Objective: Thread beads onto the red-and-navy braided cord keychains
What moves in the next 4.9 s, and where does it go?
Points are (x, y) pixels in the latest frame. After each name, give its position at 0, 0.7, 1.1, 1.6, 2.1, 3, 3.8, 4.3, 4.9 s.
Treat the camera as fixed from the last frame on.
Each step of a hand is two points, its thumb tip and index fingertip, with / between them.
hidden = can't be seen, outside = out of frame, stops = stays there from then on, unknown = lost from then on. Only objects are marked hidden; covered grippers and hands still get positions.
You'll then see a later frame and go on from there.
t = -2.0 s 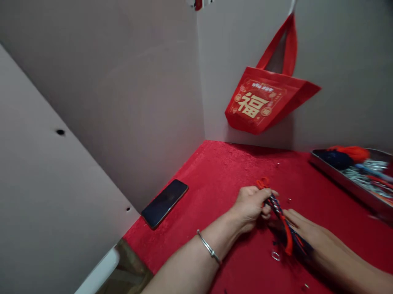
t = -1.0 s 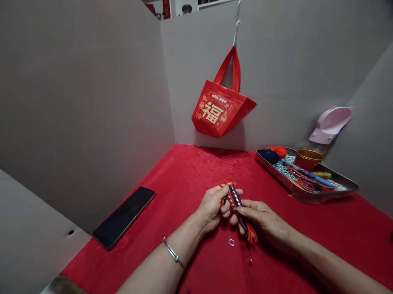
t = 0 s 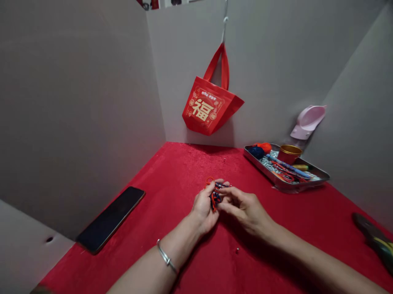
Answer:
bunch of red-and-navy beaded keychains: (215, 196) (217, 196) (235, 219) (235, 215) (240, 216) (221, 201) (226, 210) (216, 194) (224, 198)
beaded cord keychain with red loop: hidden hidden hidden hidden (294, 154) (228, 201) (230, 207) hidden hidden
left hand: (213, 182)/(219, 181) (223, 190)/(225, 193) (230, 191)/(234, 197) (238, 193)/(239, 199) (236, 194)/(241, 204) (225, 186)/(224, 191) (231, 191)/(234, 199) (218, 182)/(222, 182) (215, 183)/(215, 183)
right hand: (221, 205)/(216, 198) (221, 213)/(219, 207) (292, 161)/(288, 161) (287, 166)/(291, 168) (291, 152)/(292, 159) (227, 191)/(228, 190) (228, 182)/(231, 193) (217, 202)/(214, 195) (259, 214)/(270, 222)

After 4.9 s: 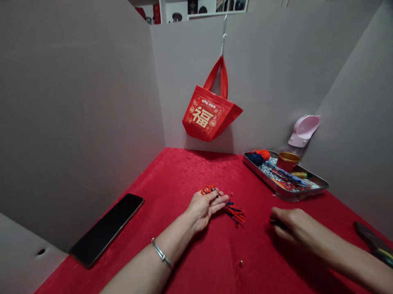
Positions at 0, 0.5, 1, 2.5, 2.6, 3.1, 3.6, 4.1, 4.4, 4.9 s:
bunch of red-and-navy beaded keychains: (225, 206) (232, 215) (211, 221) (226, 223) (229, 222) (231, 223) (230, 221) (230, 219) stops
coiled red-and-navy cord: (276, 222) (313, 252) hidden hidden hidden hidden hidden hidden hidden hidden
left hand: (215, 190)/(216, 190) (238, 200)/(239, 197) (228, 201)/(228, 203) (236, 219)/(239, 219) (239, 230)/(239, 224) (240, 229)/(242, 219) (228, 208)/(238, 210) (237, 224)/(239, 212) (237, 223)/(241, 213) (229, 207)/(237, 208)
right hand: (262, 223)/(273, 231) (306, 229)/(301, 218) (226, 191)/(225, 195) (223, 191)/(228, 202) (225, 190)/(230, 200) (225, 191)/(231, 201) (228, 187)/(232, 197) (226, 187)/(232, 197) (227, 187)/(231, 199) (228, 194)/(231, 198)

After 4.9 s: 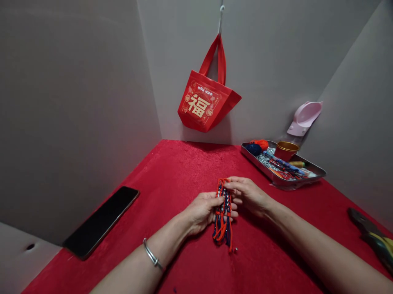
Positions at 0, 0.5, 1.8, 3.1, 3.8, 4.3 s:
left hand: (226, 198)/(234, 199) (226, 195)/(237, 200) (232, 207)/(238, 203) (230, 207)/(238, 202) (231, 203)/(235, 207) (221, 190)/(226, 191)
right hand: (224, 186)/(228, 189) (225, 178)/(230, 186) (223, 185)/(225, 186) (224, 179)/(223, 186) (218, 193)/(222, 195) (290, 165)/(287, 166)

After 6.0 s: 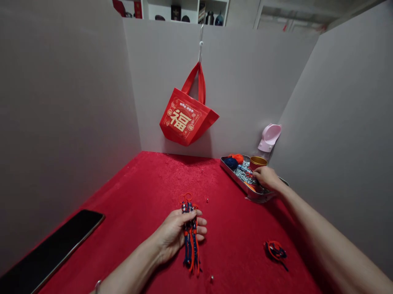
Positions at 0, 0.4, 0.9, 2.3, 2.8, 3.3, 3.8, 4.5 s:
bunch of red-and-navy beaded keychains: (191, 230) (186, 227) (177, 223) (177, 227) (177, 228) (181, 230) (185, 226) (187, 226)
beaded cord keychain with metal ring: hidden (222, 214) (199, 224) (195, 232) (196, 231) (198, 225) (206, 216) (205, 217)
left hand: (198, 212)/(201, 215) (195, 211)/(198, 207) (190, 203)/(188, 206) (193, 207)/(190, 204) (192, 207)/(189, 204) (189, 217)/(193, 205) (193, 217)/(196, 202) (196, 217)/(193, 198)

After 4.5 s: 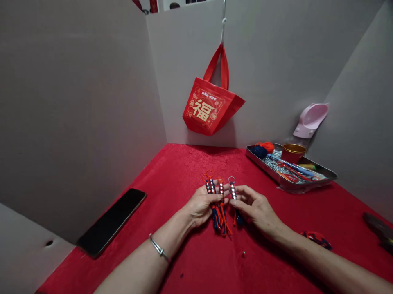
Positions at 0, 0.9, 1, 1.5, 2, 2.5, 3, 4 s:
beaded cord keychain with metal ring: (235, 198) (231, 198) (231, 198) (230, 200) (230, 201) (228, 199) (220, 199) (226, 202)
left hand: (225, 197)/(221, 181) (228, 198)/(228, 186) (227, 196)/(228, 186) (228, 193)/(229, 186) (225, 202)/(229, 187) (224, 202)/(227, 185) (226, 190)/(222, 192) (227, 195)/(229, 192)
right hand: (231, 200)/(228, 192) (229, 201)/(226, 194) (230, 201)/(226, 195) (229, 203)/(225, 195) (229, 206)/(225, 194) (228, 205)/(224, 192) (263, 173)/(257, 171) (287, 164)/(289, 167)

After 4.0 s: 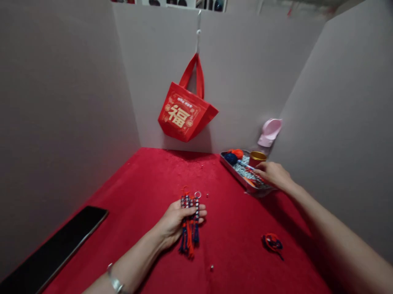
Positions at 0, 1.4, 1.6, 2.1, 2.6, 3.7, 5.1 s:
bunch of red-and-navy beaded keychains: (189, 222) (182, 233) (173, 251) stops
beaded cord keychain with metal ring: (253, 171) (198, 209) (194, 209) (188, 207) (188, 207) (187, 205) hidden
left hand: (198, 209)/(199, 205) (192, 210)/(190, 197) (196, 205)/(199, 209) (194, 203)/(199, 207) (197, 212)/(196, 203) (197, 211)/(194, 204) (193, 210)/(193, 204)
right hand: (252, 173)/(253, 175) (196, 215)/(198, 225) (194, 219)/(196, 228) (196, 221)/(197, 228) (198, 219)/(197, 223) (195, 228)/(196, 231) (193, 231)/(191, 236)

